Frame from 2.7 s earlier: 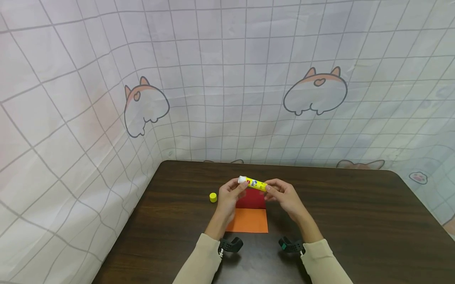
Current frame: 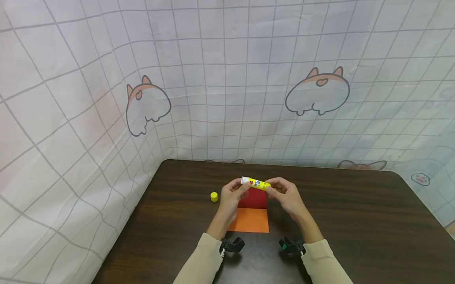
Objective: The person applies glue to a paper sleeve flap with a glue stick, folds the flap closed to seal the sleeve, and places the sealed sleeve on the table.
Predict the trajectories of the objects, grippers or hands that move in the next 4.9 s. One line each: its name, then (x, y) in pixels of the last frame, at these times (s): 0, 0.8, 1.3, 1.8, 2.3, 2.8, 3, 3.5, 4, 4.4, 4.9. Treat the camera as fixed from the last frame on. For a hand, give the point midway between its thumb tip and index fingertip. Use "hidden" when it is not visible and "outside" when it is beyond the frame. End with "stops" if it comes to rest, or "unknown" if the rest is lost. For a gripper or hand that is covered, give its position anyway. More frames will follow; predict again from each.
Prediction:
yellow glue stick: (257, 184) (257, 184) (258, 184) (261, 183) (264, 182) (265, 182) (265, 182) (266, 185) stops
small yellow glue cap: (214, 196) (214, 196) (214, 196) (214, 196) (214, 196) (214, 196) (214, 196) (214, 196) (215, 195) (225, 191) (234, 184)
left hand: (248, 180) (248, 180) (249, 181) (249, 184) (228, 178) (216, 183) (216, 187) (216, 194) (217, 194) (227, 189) (234, 183)
right hand: (264, 185) (263, 185) (265, 184) (268, 182) (271, 180) (272, 181) (272, 181) (272, 184) stops

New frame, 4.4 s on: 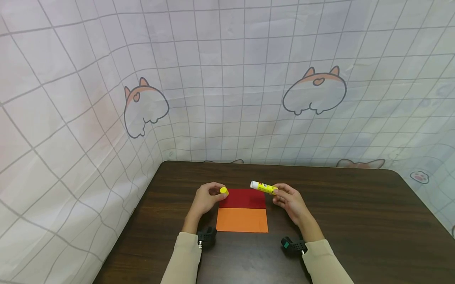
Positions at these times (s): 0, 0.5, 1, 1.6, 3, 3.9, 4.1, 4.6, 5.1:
small yellow glue cap: (224, 191) (233, 185) (240, 185) (245, 186) stops
left hand: (225, 190) (233, 183) (239, 183) (244, 184) stops

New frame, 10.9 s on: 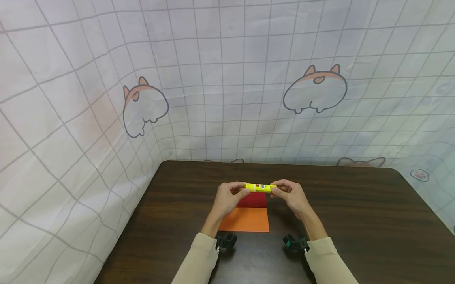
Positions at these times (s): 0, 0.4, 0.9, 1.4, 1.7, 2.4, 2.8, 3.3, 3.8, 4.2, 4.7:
yellow glue stick: (262, 188) (262, 187) (261, 187) (260, 187) (262, 187) (262, 190) (260, 191) (262, 194) (264, 194) (271, 192) (283, 186)
small yellow glue cap: (250, 187) (249, 186) (248, 185) (248, 186) (249, 185) (250, 183) (250, 182) (254, 183) (257, 183) (272, 179) (288, 174)
right hand: (268, 185) (267, 185) (266, 185) (266, 185) (267, 186) (264, 191) (262, 194) (261, 199) (262, 199) (267, 196) (278, 187)

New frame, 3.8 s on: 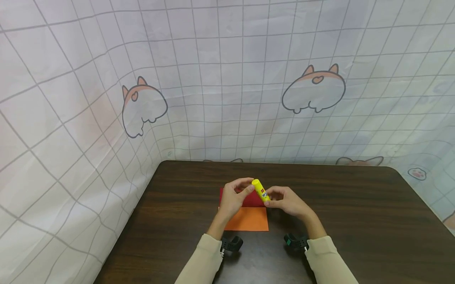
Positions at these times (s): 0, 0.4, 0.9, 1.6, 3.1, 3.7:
yellow glue stick: (263, 194) (270, 192) (282, 185) (291, 187) stops
small yellow glue cap: (256, 183) (271, 178) (287, 173) (295, 178) stops
left hand: (253, 181) (254, 183) (243, 187) (230, 192) (228, 198) (228, 196)
right hand: (262, 198) (266, 195) (277, 187) (288, 188) stops

